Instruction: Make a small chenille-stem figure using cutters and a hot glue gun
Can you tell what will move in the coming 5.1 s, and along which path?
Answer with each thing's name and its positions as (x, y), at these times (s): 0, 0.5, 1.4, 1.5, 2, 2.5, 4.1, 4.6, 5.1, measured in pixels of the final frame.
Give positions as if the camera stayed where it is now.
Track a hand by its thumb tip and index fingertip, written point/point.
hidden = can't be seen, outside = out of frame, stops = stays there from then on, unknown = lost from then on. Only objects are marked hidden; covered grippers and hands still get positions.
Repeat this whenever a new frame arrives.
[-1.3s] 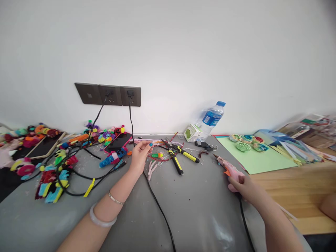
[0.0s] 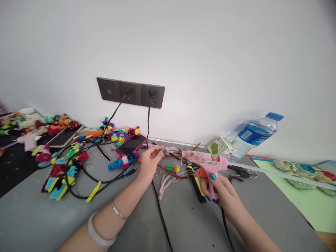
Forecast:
pink hot glue gun: (208, 165) (206, 163) (205, 164) (205, 164) (205, 164) (216, 160) (224, 158) stops
right hand: (209, 171)/(202, 183) (206, 173)/(203, 186) (204, 172)/(200, 184) (204, 172)/(200, 184) (204, 172)/(201, 185) (214, 168)/(213, 185) (226, 162)/(222, 190) (227, 163)/(223, 189) (224, 163)/(223, 187)

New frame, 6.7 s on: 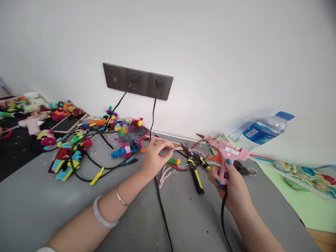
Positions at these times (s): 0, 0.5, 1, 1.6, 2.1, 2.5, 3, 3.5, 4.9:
short pink chenille stem piece: (177, 148) (177, 148) (177, 148) (177, 148) (177, 149) (177, 148) (175, 147) (175, 147) (183, 154)
left hand: (170, 148)/(174, 150) (169, 148)/(173, 149) (169, 149)/(174, 149) (169, 150)/(174, 150) (170, 149)/(174, 149) (169, 149)/(175, 148) (169, 147)/(174, 146) (169, 148)/(173, 147) (177, 154)/(180, 154)
right hand: (223, 158)/(220, 182) (223, 157)/(213, 170) (222, 158)/(217, 178) (223, 157)/(209, 166) (222, 157)/(216, 175) (222, 158)/(216, 178) (222, 157)/(213, 173) (222, 158)/(213, 174) (207, 162)/(203, 160)

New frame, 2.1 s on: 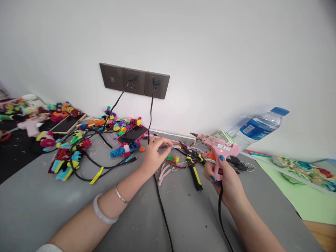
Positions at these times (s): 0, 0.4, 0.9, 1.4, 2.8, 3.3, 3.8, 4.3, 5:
pink hot glue gun: (219, 149) (220, 149) (219, 149) (220, 149) (221, 150) (216, 152) (213, 155) stops
short pink chenille stem piece: (175, 147) (175, 147) (173, 145) (173, 145) (181, 152) (189, 160) (191, 166) stops
left hand: (168, 147)/(172, 147) (168, 147)/(173, 146) (167, 145)/(172, 144) (167, 146)/(171, 145) (175, 152)/(178, 152) (182, 160)/(183, 160) (185, 166)/(186, 165) (185, 167)/(187, 167) (185, 167)/(187, 168)
right hand: (219, 154)/(213, 172) (219, 154)/(213, 174) (219, 154)/(211, 169) (219, 154)/(210, 170) (205, 158)/(201, 157) (198, 164)/(197, 157) (194, 168)/(195, 163) (195, 168)/(195, 164) (195, 169)/(196, 167)

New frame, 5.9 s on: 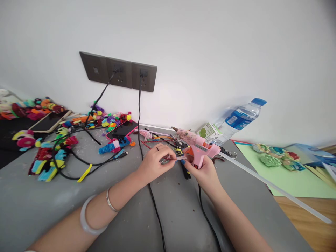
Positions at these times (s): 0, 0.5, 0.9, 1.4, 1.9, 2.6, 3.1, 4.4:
pink hot glue gun: (198, 146) (199, 147) (199, 146) (200, 146) (200, 146) (201, 147) (201, 146) (217, 140)
short pink chenille stem piece: (181, 158) (181, 159) (180, 159) (181, 160) (182, 160) (182, 161) (183, 158) (175, 149)
left hand: (172, 159)/(175, 160) (175, 159)/(177, 163) (175, 160)/(178, 164) (175, 160)/(178, 164) (175, 161)/(178, 164) (175, 162)/(178, 165) (174, 161)/(178, 163) (172, 150)/(171, 149)
right hand: (182, 161)/(183, 157) (184, 161)/(183, 157) (183, 160)/(182, 156) (183, 161)/(182, 156) (183, 161)/(182, 156) (185, 162)/(183, 155) (184, 161)/(183, 154) (201, 147)/(200, 145)

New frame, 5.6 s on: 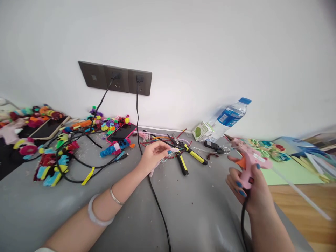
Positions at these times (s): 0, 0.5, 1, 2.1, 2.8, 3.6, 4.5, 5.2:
pink hot glue gun: (249, 159) (251, 180) (241, 179) (243, 182) stops
yellow and black cutters: (184, 152) (184, 152) (184, 152) (188, 140) (181, 149) stops
short pink chenille stem piece: (174, 150) (172, 150) (174, 151) (164, 140) (158, 135) (159, 138) stops
left hand: (172, 152)/(169, 150) (170, 152)/(168, 149) (171, 151)/(168, 150) (163, 141)/(160, 141) (155, 136)/(155, 134) (158, 138)/(157, 137) (158, 138)/(158, 136) (153, 133)/(158, 140)
right hand: (251, 160)/(229, 158) (252, 182)/(253, 197) (229, 175)/(232, 174) (185, 151)/(188, 139) (182, 156)/(180, 147) stops

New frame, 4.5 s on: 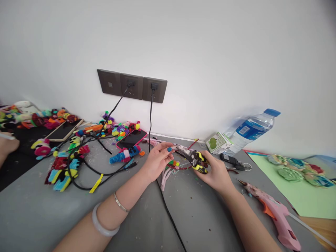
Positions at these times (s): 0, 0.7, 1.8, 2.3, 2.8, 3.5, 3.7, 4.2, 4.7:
yellow and black cutters: (197, 161) (197, 162) (197, 173) stops
short pink chenille stem piece: (174, 148) (175, 148) (167, 149) (172, 149) stops
left hand: (172, 148)/(171, 145) (166, 143)/(171, 150) (166, 144)/(165, 152) (172, 146)/(170, 158) (172, 147)/(173, 160) (172, 147)/(172, 160) (174, 148)/(173, 160) (173, 151)/(173, 160) (173, 152)/(173, 159)
right hand: (196, 167)/(196, 159) (197, 168)/(196, 159) (197, 182)/(194, 184) (196, 184)/(194, 187) (197, 185)/(194, 187) stops

